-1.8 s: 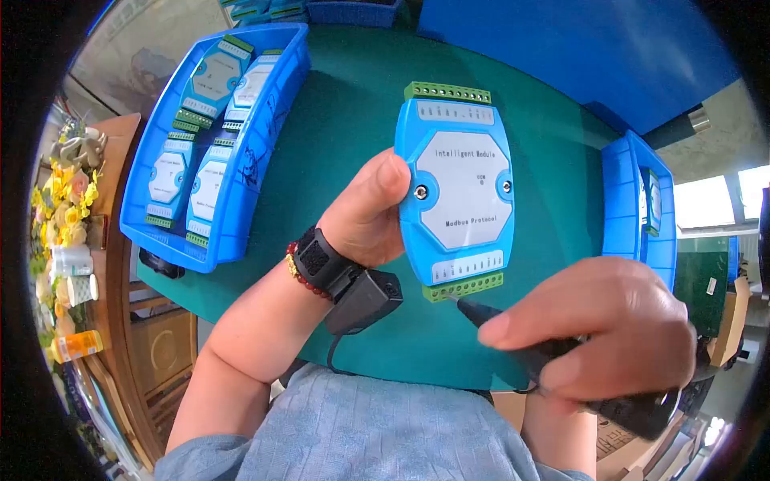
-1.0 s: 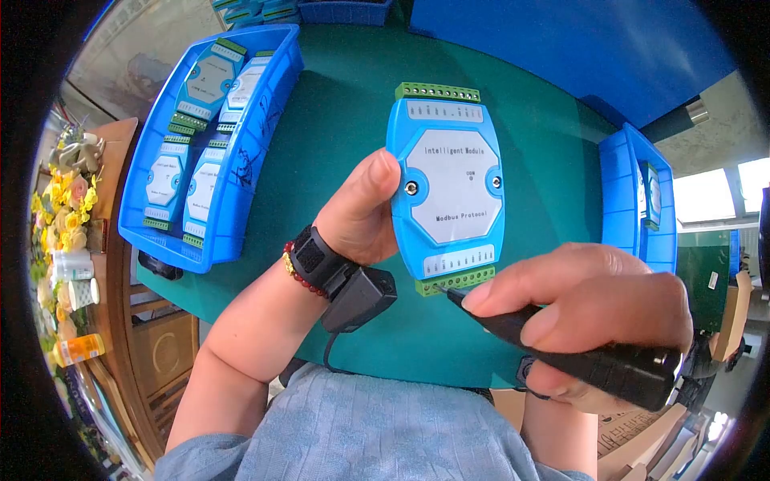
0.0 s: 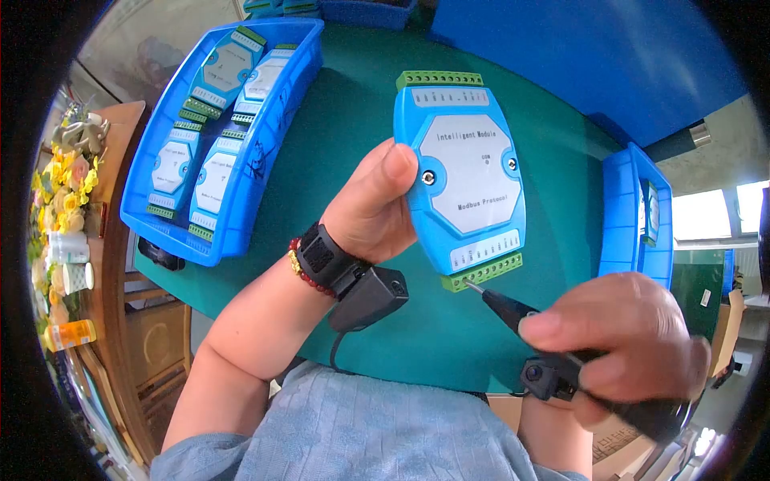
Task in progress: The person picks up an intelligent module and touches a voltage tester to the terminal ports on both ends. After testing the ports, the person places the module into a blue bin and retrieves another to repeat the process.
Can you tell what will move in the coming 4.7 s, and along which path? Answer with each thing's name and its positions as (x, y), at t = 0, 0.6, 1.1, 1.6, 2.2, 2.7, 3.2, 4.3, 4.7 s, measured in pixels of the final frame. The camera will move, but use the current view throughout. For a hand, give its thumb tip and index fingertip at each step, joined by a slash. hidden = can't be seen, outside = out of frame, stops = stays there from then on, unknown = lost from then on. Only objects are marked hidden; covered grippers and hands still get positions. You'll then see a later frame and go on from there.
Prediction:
blue intelligent module with green terminals: (463, 176) (461, 176) (459, 175) (457, 175) (451, 143) (442, 135) (446, 137) (449, 142) (449, 143)
black voltage tester pen: (575, 358) (597, 315) (578, 348) (589, 307) (701, 244) (692, 210) (663, 241) (683, 217) (664, 256)
right hand: (541, 423)/(586, 367) (589, 378)/(626, 294) (531, 406)/(579, 323) (519, 368)/(570, 280) (731, 277)/(714, 216) (705, 230)/(699, 185) (643, 250)/(666, 208) (690, 233)/(688, 189) (640, 269)/(663, 228)

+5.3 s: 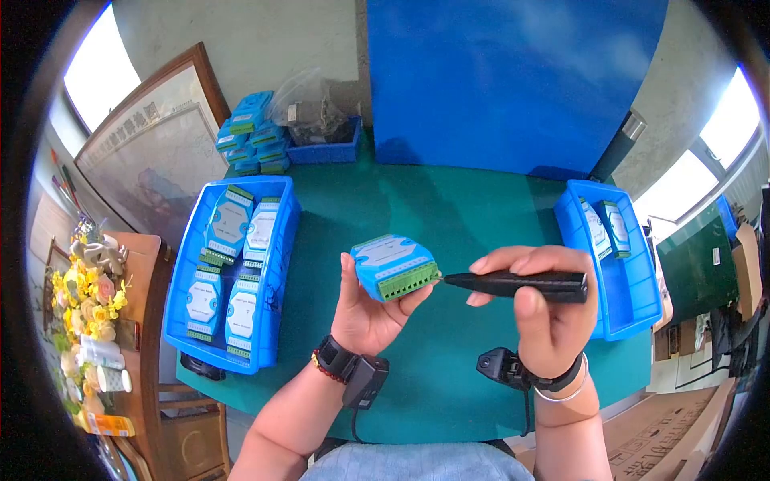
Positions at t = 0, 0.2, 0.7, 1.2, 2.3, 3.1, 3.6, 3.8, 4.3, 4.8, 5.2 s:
black voltage tester pen: (515, 284) (516, 310) (500, 309) (502, 305) (486, 320) (496, 313) (486, 321) (486, 320) (485, 314) (493, 302) (480, 324)
right hand: (508, 296)/(524, 256) (511, 327)/(522, 289) (475, 325)/(497, 288) (479, 326)/(500, 284) (457, 332)/(476, 302) (475, 337)/(498, 293) (460, 335)/(475, 303) (460, 335)/(475, 303) (460, 332)/(480, 296) (469, 315)/(490, 283) (447, 339)/(470, 308)

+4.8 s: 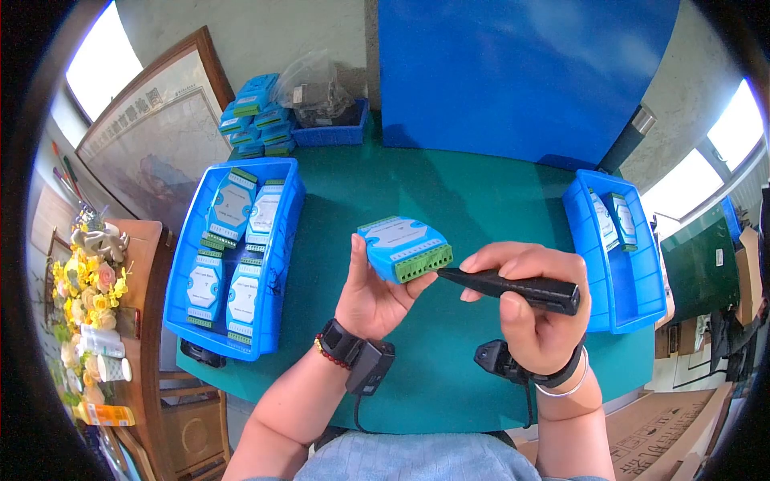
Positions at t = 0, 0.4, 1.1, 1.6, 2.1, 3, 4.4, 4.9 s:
black voltage tester pen: (509, 286) (495, 310) (498, 308) (500, 306) (495, 308) (501, 308) hidden (496, 306)
right hand: (484, 300)/(506, 266) (459, 325)/(486, 292) (469, 327)/(492, 289) (474, 328)/(490, 290) (465, 324)/(484, 293) (475, 332)/(497, 290) unknown

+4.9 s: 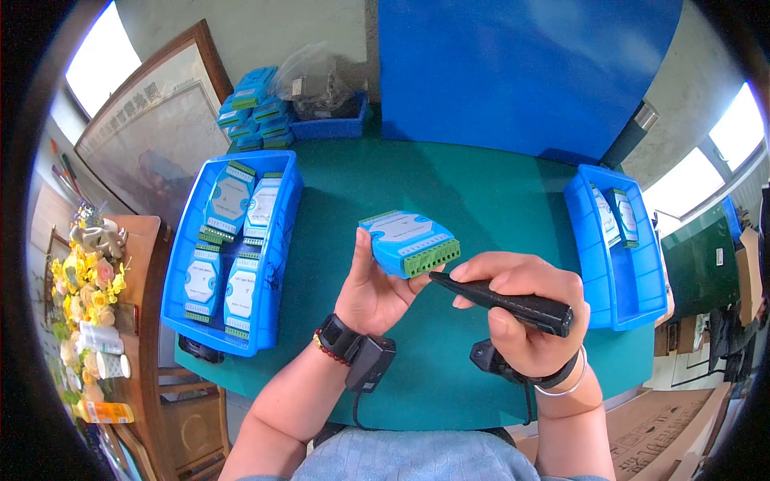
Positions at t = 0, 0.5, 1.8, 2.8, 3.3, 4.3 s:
right hand: (477, 327)/(503, 277) (473, 317)/(494, 275) (472, 322)/(494, 279) (464, 318)/(490, 278) (458, 319)/(481, 279) (470, 302)/(493, 268)

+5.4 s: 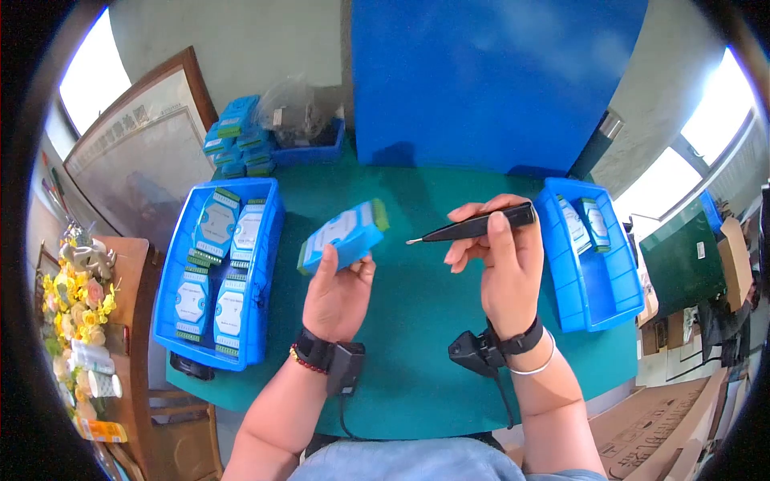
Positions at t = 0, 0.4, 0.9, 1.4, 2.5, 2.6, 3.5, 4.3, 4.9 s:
blue intelligent module with green terminals: (344, 236) (393, 250) (401, 315) (376, 308) (373, 312) (374, 313) (376, 318) stops
black voltage tester pen: (476, 226) (447, 269) (459, 302) (477, 337) (441, 373) (440, 378) (437, 390) (439, 375) (434, 383)
left hand: (324, 246)/(343, 233) (409, 300)/(366, 232) (351, 279)/(423, 287) (326, 286)/(385, 282) (327, 289)/(377, 283) (329, 290)/(378, 284) (333, 294)/(383, 287) stops
right hand: (492, 217)/(482, 205) (445, 229)/(435, 245) (439, 279)/(433, 274) (497, 334)/(494, 303) (424, 396)/(431, 367) (424, 397)/(431, 366) (423, 417)/(435, 394) (433, 390)/(440, 361) (423, 395)/(431, 366)

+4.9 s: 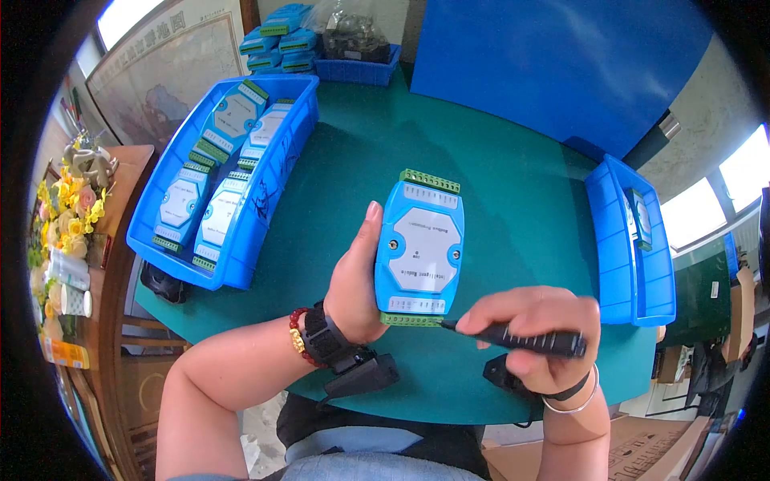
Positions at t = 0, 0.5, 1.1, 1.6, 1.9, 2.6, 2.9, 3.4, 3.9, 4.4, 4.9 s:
blue intelligent module with green terminals: (420, 250) (420, 251) (434, 265) (426, 256) (428, 259) (420, 247) (417, 244) (419, 246) (416, 243) (423, 251) (428, 257)
black voltage tester pen: (515, 338) (526, 328) (508, 335) (521, 344) (506, 355) (510, 326) (505, 322) (507, 300) (506, 314) (505, 314) (499, 329)
left hand: (371, 204)/(435, 211) (372, 204)/(438, 213) (394, 212)/(450, 227) (380, 207)/(441, 216) (385, 208)/(445, 221) (373, 202)/(430, 209) (364, 200)/(427, 207) (366, 205)/(427, 211) (362, 202)/(428, 207) (373, 207)/(435, 217) (384, 209)/(442, 221)
right hand: (494, 357)/(515, 311) (529, 356)/(535, 311) (491, 369)/(496, 338) (524, 384)/(515, 350) (505, 403)/(499, 366) (494, 364)/(502, 319) (502, 360)/(512, 307) (479, 323)/(503, 272) (494, 339)/(513, 285) (477, 339)/(503, 286) (484, 356)/(491, 317)

